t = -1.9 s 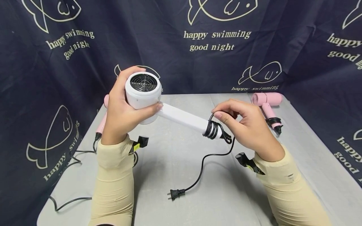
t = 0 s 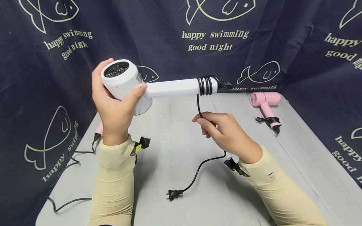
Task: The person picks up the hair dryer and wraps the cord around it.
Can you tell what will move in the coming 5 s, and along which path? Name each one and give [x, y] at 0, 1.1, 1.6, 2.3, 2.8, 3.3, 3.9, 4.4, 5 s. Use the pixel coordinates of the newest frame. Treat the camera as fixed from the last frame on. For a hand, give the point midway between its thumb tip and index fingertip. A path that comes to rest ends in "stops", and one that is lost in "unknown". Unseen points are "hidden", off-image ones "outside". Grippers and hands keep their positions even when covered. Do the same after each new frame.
white hair dryer with black cord: [150, 90] [156, 95] [164, 105] [168, 112] [167, 111] [163, 107] [157, 98] [154, 95] [156, 95]
left hand: [131, 72] [141, 76] [153, 84] [160, 90] [157, 87] [151, 83] [141, 76] [137, 74] [141, 75]
right hand: [199, 122] [212, 123] [218, 116] [219, 111] [216, 114] [212, 119] [201, 123] [197, 133] [203, 132]

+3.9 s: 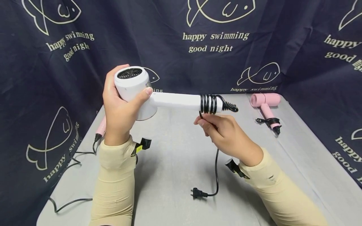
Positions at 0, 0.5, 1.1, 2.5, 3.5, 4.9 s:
white hair dryer with black cord: [158, 99] [155, 96] [158, 96] [169, 113] [163, 105] [157, 94]
left hand: [142, 77] [139, 75] [142, 76] [160, 89] [149, 81] [141, 74]
right hand: [202, 124] [198, 134] [204, 132] [216, 116] [212, 127] [201, 138]

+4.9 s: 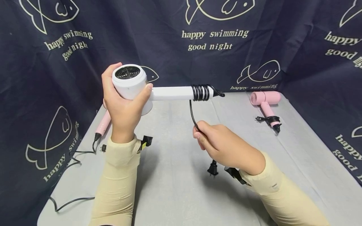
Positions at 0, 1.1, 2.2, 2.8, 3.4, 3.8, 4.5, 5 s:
white hair dryer with black cord: [156, 94] [166, 108] [168, 118] [163, 111] [158, 101] [159, 100] [162, 98] [170, 108]
left hand: [139, 73] [156, 86] [159, 92] [152, 86] [144, 79] [145, 78] [150, 79] [162, 87]
right hand: [200, 138] [213, 116] [210, 112] [203, 124] [200, 133] [200, 137] [205, 122] [216, 110]

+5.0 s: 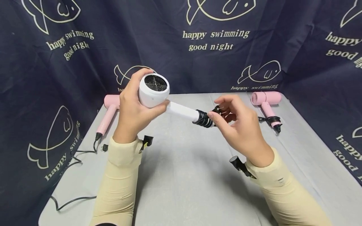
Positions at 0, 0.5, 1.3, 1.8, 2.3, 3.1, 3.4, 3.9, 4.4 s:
white hair dryer with black cord: [171, 107] [174, 117] [174, 126] [177, 119] [178, 112] [244, 105] stops
left hand: [163, 86] [167, 94] [168, 99] [173, 94] [170, 89] [173, 93] [175, 94] stops
right hand: [217, 110] [218, 109] [206, 127] [195, 134] [199, 124] [254, 120] stops

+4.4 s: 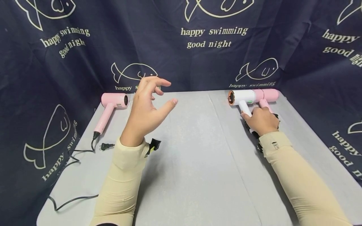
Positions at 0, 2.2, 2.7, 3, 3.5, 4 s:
large pink hair dryer with black cord: [110, 107] hidden hidden [127, 65] [101, 46] [110, 62]
right hand: [252, 117] [230, 137] stops

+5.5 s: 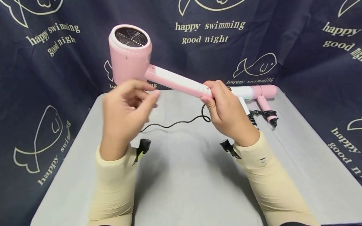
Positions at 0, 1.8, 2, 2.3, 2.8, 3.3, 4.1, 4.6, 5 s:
large pink hair dryer with black cord: [153, 73] [131, 95] [136, 98] [143, 95] [159, 86] [154, 83] [151, 102] [153, 106] [148, 98]
left hand: [157, 90] [116, 71] [123, 74] [128, 76] [139, 72] [135, 70] [136, 78] [138, 81] [130, 76]
right hand: [205, 93] [233, 105] unknown

